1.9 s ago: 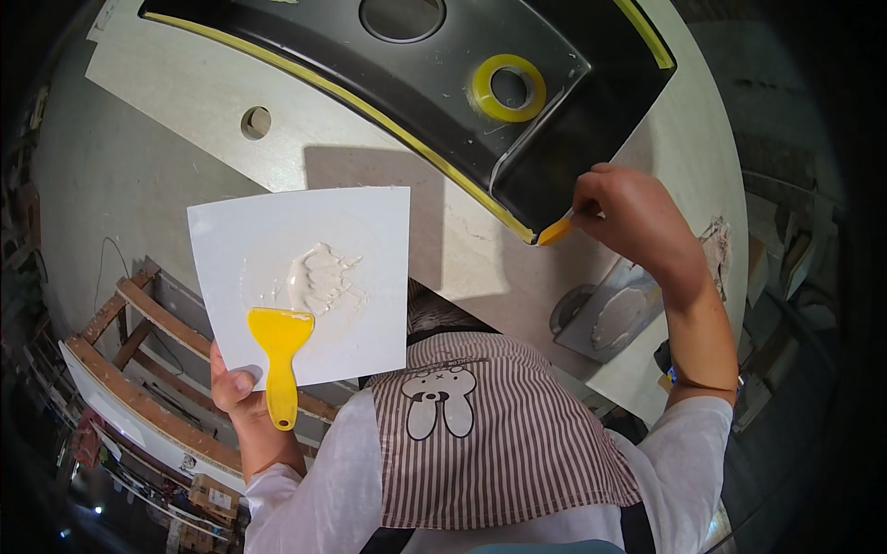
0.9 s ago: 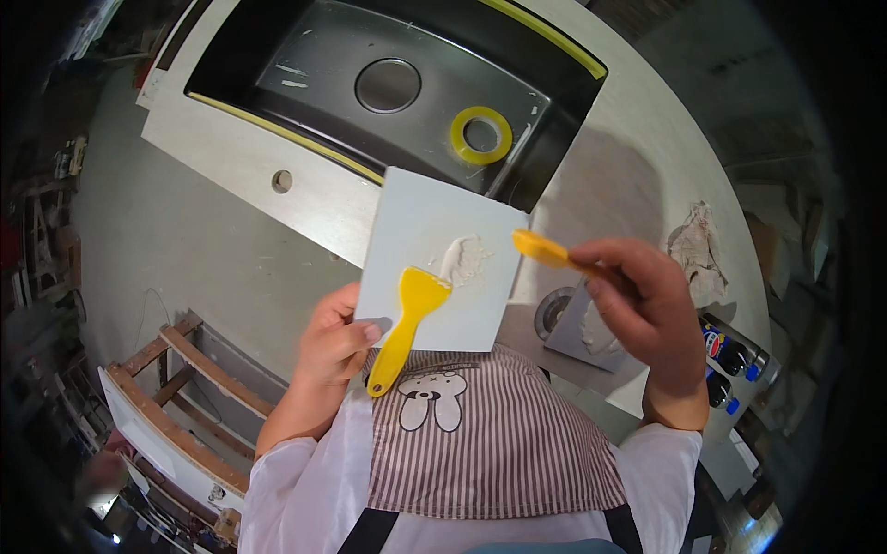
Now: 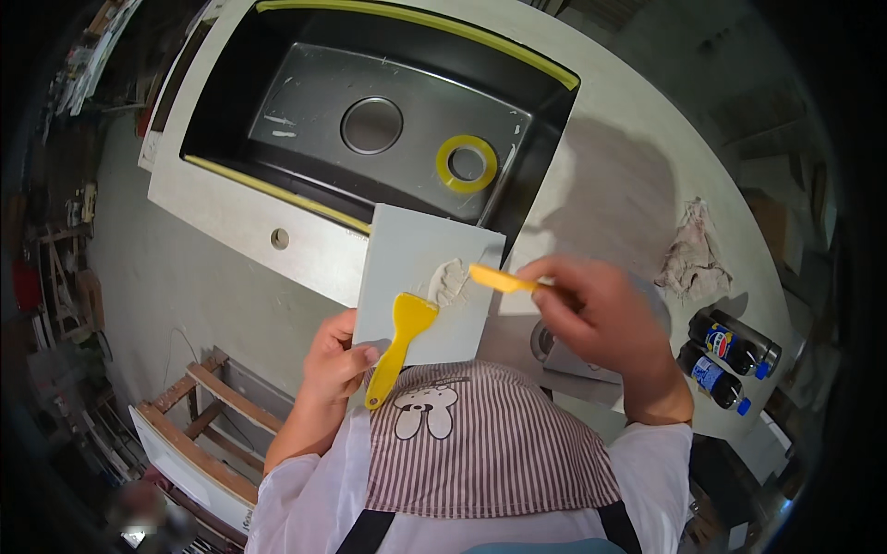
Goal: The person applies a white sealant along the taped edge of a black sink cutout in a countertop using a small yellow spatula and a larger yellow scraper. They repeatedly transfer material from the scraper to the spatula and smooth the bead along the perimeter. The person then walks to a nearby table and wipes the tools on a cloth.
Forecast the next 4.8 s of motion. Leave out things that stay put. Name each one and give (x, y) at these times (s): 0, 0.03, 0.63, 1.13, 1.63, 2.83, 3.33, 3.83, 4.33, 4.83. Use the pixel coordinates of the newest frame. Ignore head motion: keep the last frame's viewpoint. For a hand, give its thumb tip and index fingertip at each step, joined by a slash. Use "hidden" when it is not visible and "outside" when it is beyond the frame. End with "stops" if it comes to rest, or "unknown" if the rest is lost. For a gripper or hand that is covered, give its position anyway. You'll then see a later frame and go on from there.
white square mixing board: (428, 288) (426, 282) (395, 184) (386, 167) (382, 164) (407, 154) (415, 157) (403, 152) stops
wide yellow scraper: (401, 342) (397, 336) (347, 216) (340, 182) (337, 180) (362, 174) (372, 182) (364, 172) stops
small narrow yellow spatula: (517, 284) (526, 271) (550, 240) (540, 221) (536, 220) (504, 200) (455, 190) (560, 174) (572, 155) (567, 171)
left hand: (370, 353)/(390, 320) (366, 349)/(386, 316) (314, 207)/(343, 197) (306, 169)/(329, 167) (304, 165)/(332, 164) (332, 164)/(354, 165) (335, 183)/(369, 171) (335, 170)/(360, 165) stops
right hand: (551, 299)/(540, 289) (560, 287)/(547, 280) (547, 240)/(549, 243) (540, 217)/(539, 226) (537, 215)/(537, 226) (510, 202)/(513, 206) (461, 192)/(462, 199) (557, 170)/(555, 179) (573, 147)/(571, 160) (568, 164)/(565, 177)

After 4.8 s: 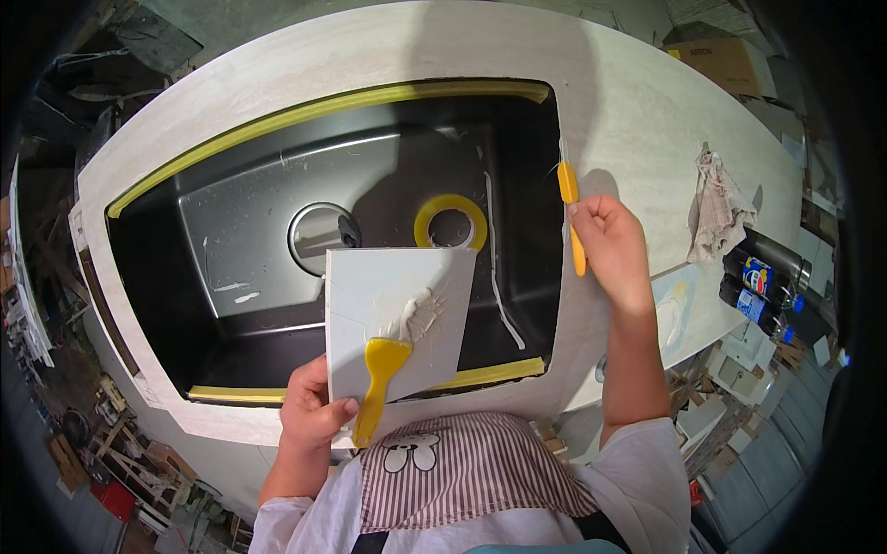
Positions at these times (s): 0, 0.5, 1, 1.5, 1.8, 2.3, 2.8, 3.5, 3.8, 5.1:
white square mixing board: (396, 325) (399, 329) (396, 331) (391, 328) (389, 328) (390, 333) (300, 317) (239, 312) (219, 304) (311, 311)
wide yellow scraper: (377, 382) (378, 386) (377, 391) (373, 386) (372, 387) (370, 394) (288, 391) (245, 385) (243, 367) (308, 378)
small narrow yellow spatula: (572, 213) (568, 264) (581, 285) (571, 192) (572, 203) (569, 277) (688, 313) (767, 359) (525, 327) (506, 376)
left hand: (353, 408)/(363, 365) (353, 410)/(364, 370) (350, 413)/(362, 372) (347, 410)/(352, 374) (346, 410)/(355, 370) (344, 415)/(354, 373) (261, 414)/(272, 352) (229, 417)/(232, 372) (235, 403)/(234, 349) (292, 409)/(289, 355)
right hand: (571, 206)/(572, 218) (566, 262)/(568, 271) (581, 281)/(579, 285) (570, 185)/(569, 196) (570, 196)/(572, 208) (566, 270)/(569, 278) (688, 318)/(676, 309) (762, 364)/(758, 344) (543, 355)/(546, 311) (514, 399)/(515, 371)

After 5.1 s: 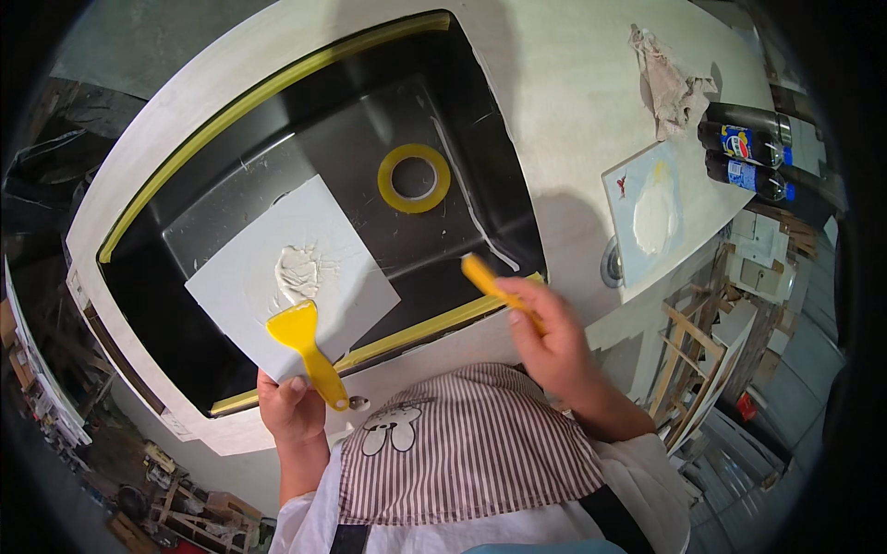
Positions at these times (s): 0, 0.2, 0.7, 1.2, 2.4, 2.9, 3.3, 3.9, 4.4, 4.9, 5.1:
white square mixing board: (294, 281) (294, 282) (282, 288) (278, 286) (206, 301) (285, 251) (288, 249) (239, 251) (220, 250) stops
wide yellow scraper: (306, 349) (305, 352) (291, 354) (287, 353) (232, 360) (304, 316) (304, 313) (255, 322) (233, 313) stops
small narrow yellow spatula: (500, 291) (557, 274) (555, 256) (557, 251) (424, 219) (289, 249) (298, 248) (399, 140) (380, 55) (378, 45) (370, 51)
left hand: (296, 382)/(285, 333) (295, 383)/(284, 332) (279, 385)/(271, 335) (276, 384)/(266, 335) (226, 392)/(224, 351) (297, 346)/(293, 301) (296, 346)/(295, 296) (245, 350)/(241, 296) (221, 344)/(218, 297) (218, 341)/(220, 306) (219, 341)/(220, 304)
right hand: (517, 314)/(508, 282) (564, 297)/(562, 267) (563, 277)/(559, 246) (564, 273)/(561, 241) (465, 242)/(430, 205) (347, 255)/(302, 242) (355, 257)/(317, 245) (407, 145)/(391, 146) (384, 53)/(373, 56) (382, 41)/(371, 47) (378, 45)/(366, 51)

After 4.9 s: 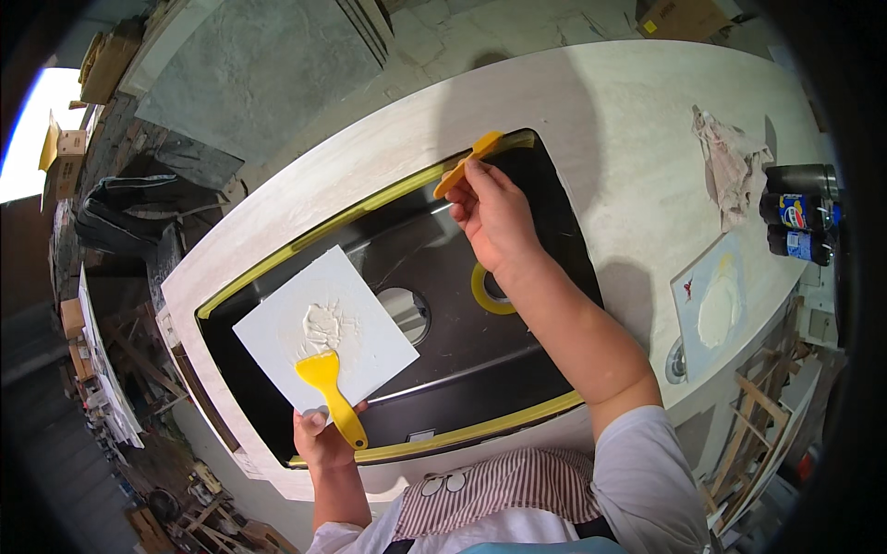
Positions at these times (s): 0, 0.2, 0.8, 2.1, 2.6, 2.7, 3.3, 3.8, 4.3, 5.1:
white square mixing board: (326, 337) (326, 337) (325, 342) (333, 355) (332, 358) (335, 357) (343, 359) (365, 353) (383, 354) (375, 362)
wide yellow scraper: (330, 392) (330, 392) (330, 397) (343, 409) (344, 410) (346, 409) (353, 412) (377, 407) (396, 408) (383, 412)
small narrow yellow spatula: (468, 163) (462, 170) (465, 169) (475, 156) (499, 145) (479, 153) (512, 138) (431, 304) (389, 338) (420, 179)
left hand: (316, 415)/(321, 386) (317, 415)/(320, 384) (317, 419)/(318, 389) (331, 430)/(329, 387) (332, 431)/(332, 388) (333, 431)/(333, 388) (339, 434)/(342, 391) (362, 430)/(369, 385) (388, 435)/(387, 402) (372, 436)/(377, 397)
right hand: (471, 161)/(462, 164) (468, 165)/(458, 169) (467, 166)/(457, 170) (492, 154)/(504, 154) (511, 143)/(525, 145) (495, 151)/(508, 150) (528, 135)/(544, 135) (470, 304)/(456, 286) (430, 341)/(411, 330) (459, 182)/(432, 174)

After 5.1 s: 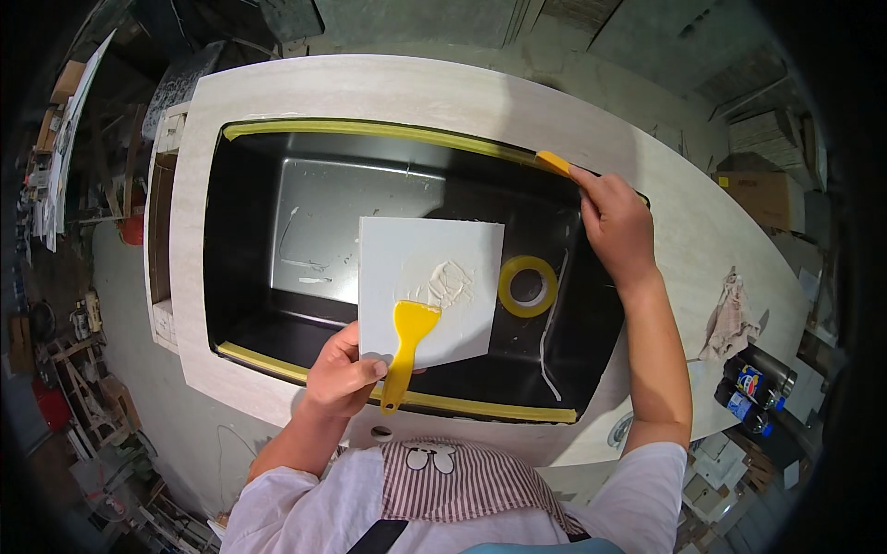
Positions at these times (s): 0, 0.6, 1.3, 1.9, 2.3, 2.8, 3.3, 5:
white square mixing board: (428, 291) (424, 296) (417, 291) (432, 310) (427, 305) (413, 303) (411, 297) (418, 308)
wide yellow scraper: (406, 346) (402, 353) (398, 352) (413, 366) (412, 360) (400, 355) (397, 353) (398, 363)
small narrow yellow spatula: (563, 168) (570, 165) (514, 304) (483, 304) (468, 307) (529, 156) (511, 143) (542, 153)
left hand: (383, 367)/(404, 326) (378, 371)/(397, 333) (370, 373)/(395, 328) (385, 386)/(402, 351) (389, 379)/(404, 345) (374, 374)/(390, 343) (373, 371)/(386, 343) (371, 380)/(388, 349)
right hand: (589, 194)/(578, 172) (596, 189)/(585, 170) (535, 326)/(531, 304) (513, 323)/(502, 306) (523, 333)/(492, 314) (562, 183)/(546, 159) (545, 174)/(524, 151) (570, 175)/(553, 157)

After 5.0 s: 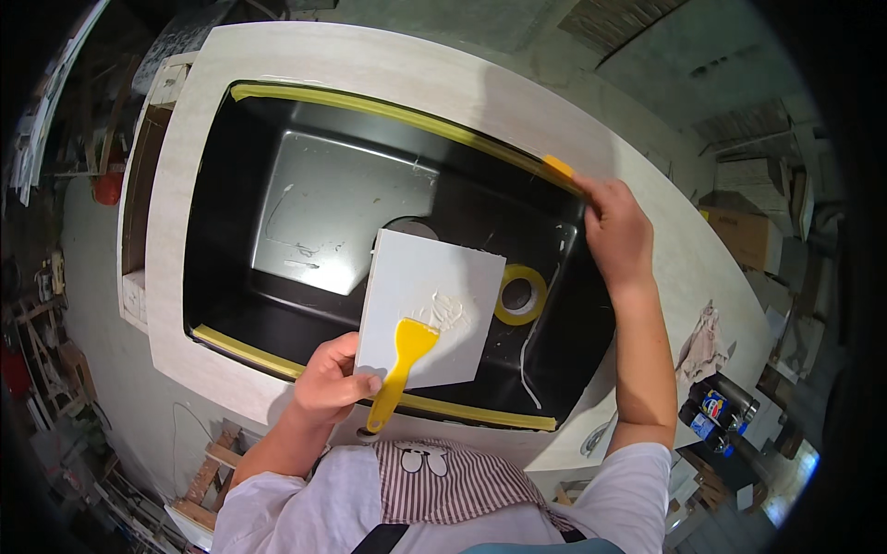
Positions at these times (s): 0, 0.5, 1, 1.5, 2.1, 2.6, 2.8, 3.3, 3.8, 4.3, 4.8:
white square mixing board: (428, 310) (428, 312) (426, 326) (264, 455) outside (122, 461) (103, 429) (41, 331) (32, 240) (72, 198) (118, 127)
wide yellow scraper: (402, 366) (401, 368) (398, 382) (274, 505) outside (147, 487) (124, 456) (52, 362) (32, 265) (60, 211) (86, 138)
small narrow yellow spatula: (565, 172) (618, 204) (655, 302) (497, 498) (358, 521) (145, 469) (117, 428) (47, 318) (33, 249) (56, 239) (184, 344)
left hand: (374, 382)/(392, 350) (373, 384)/(388, 351) (369, 399)/(386, 362) (262, 531)/(245, 481) outside (148, 504)/(135, 474) (123, 469)/(115, 439) (53, 376)/(49, 356) (25, 269)/(34, 250) (52, 204)/(65, 197) (71, 118)/(101, 107)
right hand: (588, 198)/(576, 178) (637, 228)/(629, 211) (665, 333)/(664, 308) (521, 501)/(510, 493) (383, 529)/(362, 524) (158, 480)/(147, 471) (124, 436)/(116, 429) (52, 318)/(44, 316) (37, 260)/(29, 252) (57, 273)/(57, 258) (180, 359)/(185, 351)

